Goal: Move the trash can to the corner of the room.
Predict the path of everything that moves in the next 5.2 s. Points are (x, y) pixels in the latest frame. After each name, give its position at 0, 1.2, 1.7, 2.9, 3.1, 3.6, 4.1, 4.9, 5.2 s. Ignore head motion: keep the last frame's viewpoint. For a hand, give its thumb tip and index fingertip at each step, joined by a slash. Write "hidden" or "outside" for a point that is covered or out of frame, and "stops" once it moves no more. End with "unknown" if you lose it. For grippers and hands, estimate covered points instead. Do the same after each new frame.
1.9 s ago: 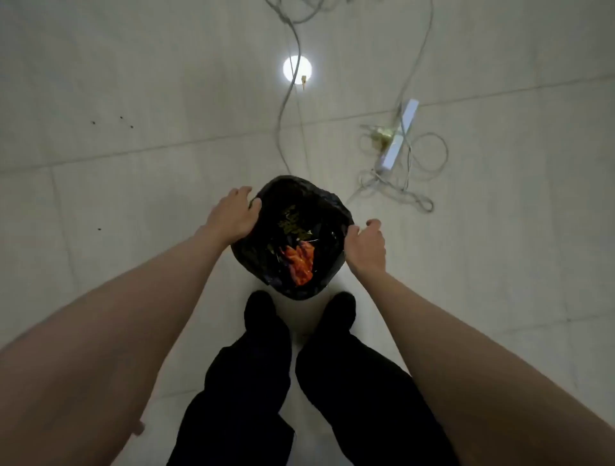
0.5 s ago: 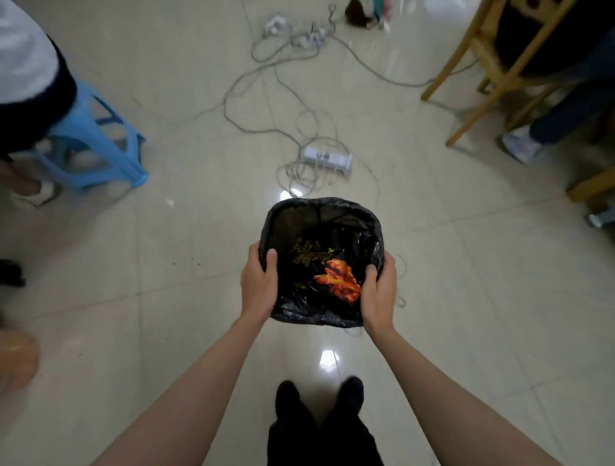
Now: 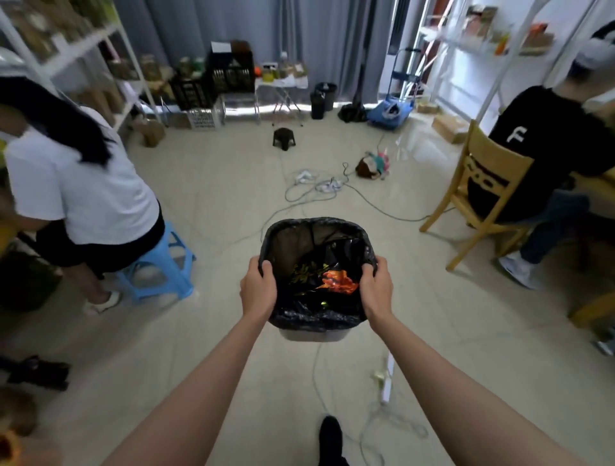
square dark plastic trash can: (317, 281) (267, 86) (270, 67) (262, 26) (270, 25) (290, 26) (304, 30) (329, 27) (341, 41)
black garbage bag with blue drawstrings: (317, 274) (267, 79) (270, 60) (263, 22) (270, 21) (291, 23) (306, 27) (331, 25) (342, 40)
left hand: (263, 260)/(270, 263) (235, 67)/(240, 73) (245, 50)/(249, 56) (246, 12)/(248, 18) (255, 12)/(257, 15) (280, 16)/(280, 18) (296, 22)/(297, 24) (324, 21)/(325, 24) (334, 36)/(334, 39)
right hand: (367, 265)/(364, 259) (298, 71)/(297, 72) (295, 53)/(295, 54) (279, 18)/(279, 20) (286, 17)/(286, 20) (305, 20)/(306, 22) (317, 23)/(318, 25) (340, 21)/(341, 23) (353, 37)/(354, 39)

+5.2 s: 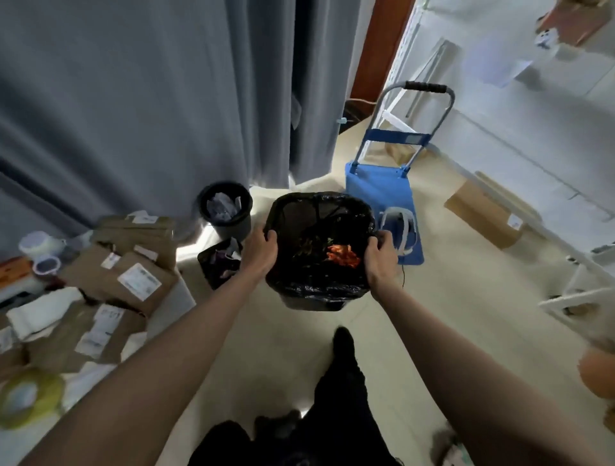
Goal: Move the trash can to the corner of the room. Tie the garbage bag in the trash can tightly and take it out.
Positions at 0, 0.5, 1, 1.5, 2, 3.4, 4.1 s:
square dark plastic trash can: (319, 252) (324, 247) (293, 285) (290, 279) (282, 280) (296, 290) (297, 291)
black garbage bag with blue drawstrings: (319, 246) (324, 245) (293, 284) (290, 278) (281, 276) (296, 281) (296, 282)
left hand: (271, 231)/(269, 228) (284, 245)/(283, 250) (263, 286)/(263, 290) (265, 274)/(263, 276) (257, 269)/(253, 269) (266, 289)/(268, 291) (273, 293)/(272, 292)
right hand: (376, 238)/(374, 234) (359, 234)/(356, 232) (317, 274)/(316, 272) (312, 269)/(313, 269) (305, 267)/(305, 267) (323, 289)/(319, 289) (317, 297)/(317, 297)

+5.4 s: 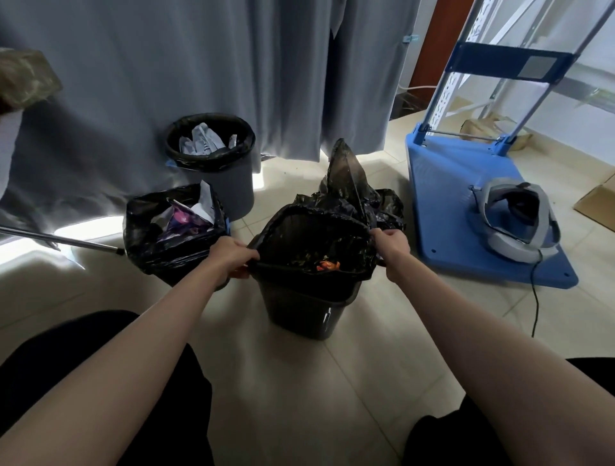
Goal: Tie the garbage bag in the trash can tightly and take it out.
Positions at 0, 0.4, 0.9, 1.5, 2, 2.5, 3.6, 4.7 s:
square dark plastic trash can: (309, 279) (297, 294) (287, 304) (287, 312) (290, 305) (295, 309) (286, 306) (286, 306)
black garbage bag with blue drawstrings: (312, 250) (296, 268) (285, 273) (287, 282) (290, 283) (293, 287) (288, 272) (295, 267)
left hand: (257, 257)/(253, 258) (233, 264)/(237, 258) (220, 275)/(221, 268) (234, 244)/(231, 261) (251, 238)/(254, 249) (251, 243)/(259, 244) (245, 223)/(237, 216) (225, 229)/(229, 237)
right hand: (372, 231)/(370, 238) (353, 255)/(352, 265) (344, 263)/(346, 256) (345, 255)/(345, 247) (343, 247)/(342, 238) (340, 247)/(340, 240) (350, 238)/(349, 234) (354, 241)/(364, 246)

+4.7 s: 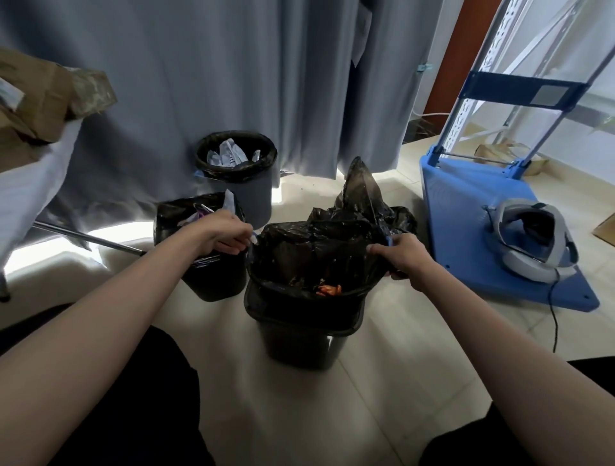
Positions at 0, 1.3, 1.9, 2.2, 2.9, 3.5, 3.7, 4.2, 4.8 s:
black garbage bag with blue drawstrings: (312, 269) (304, 264) (304, 271) (306, 277) (300, 278) (304, 283) (304, 282) (305, 282) (307, 286)
left hand: (249, 230)/(252, 237) (227, 147)/(222, 147) (342, 225)/(324, 190) (340, 256)/(330, 242) (339, 235)/(328, 228) (305, 229)/(303, 199) (290, 234)/(262, 220) (288, 208)/(282, 211) (287, 262)/(282, 259)
right hand: (370, 246)/(380, 252) (390, 177)/(383, 191) (362, 193)/(357, 205) (359, 193)/(356, 206) (336, 182)/(321, 189) (342, 259)/(341, 254) (337, 254)/(340, 249) (293, 245)/(294, 243) (292, 217)/(292, 223)

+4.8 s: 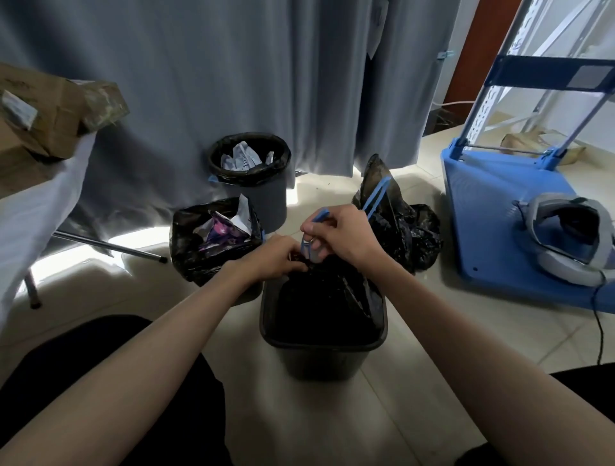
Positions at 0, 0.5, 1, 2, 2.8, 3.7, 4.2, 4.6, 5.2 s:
left hand: (304, 271)/(298, 268) (318, 259)/(323, 247) (319, 247)/(318, 247) (317, 240)/(311, 240) (332, 226)/(325, 226) (350, 245)/(345, 242) (330, 239)/(331, 245) (326, 233)/(325, 243) (300, 249)/(300, 254)
right hand: (308, 226)/(307, 232) (343, 184)/(345, 170) (388, 224)/(395, 230) (346, 229)/(339, 229) (317, 241)/(317, 245) (346, 237)/(343, 245) (336, 225)/(348, 208) (327, 235)/(333, 244) (365, 248)/(380, 254)

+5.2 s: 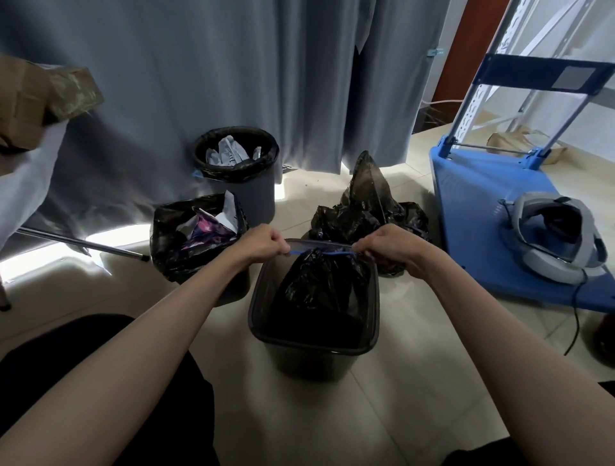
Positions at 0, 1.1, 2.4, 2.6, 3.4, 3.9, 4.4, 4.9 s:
black garbage bag with blue drawstrings: (319, 293) (320, 297) (322, 301) (323, 302) (321, 302) (322, 299) (324, 302) (322, 310)
left hand: (288, 248)/(288, 253) (318, 245)/(318, 226) (333, 249)/(333, 242) (339, 252)/(337, 253) (319, 248)/(319, 252) (308, 239)/(313, 241) (313, 255)/(313, 249) (327, 290)/(326, 273)
right hand: (354, 248)/(370, 254) (317, 242)/(320, 247) (336, 234)/(329, 242) (337, 233)/(330, 232) (322, 253)/(328, 253) (339, 257)/(336, 260) (329, 270)/(340, 249) (343, 269)/(336, 271)

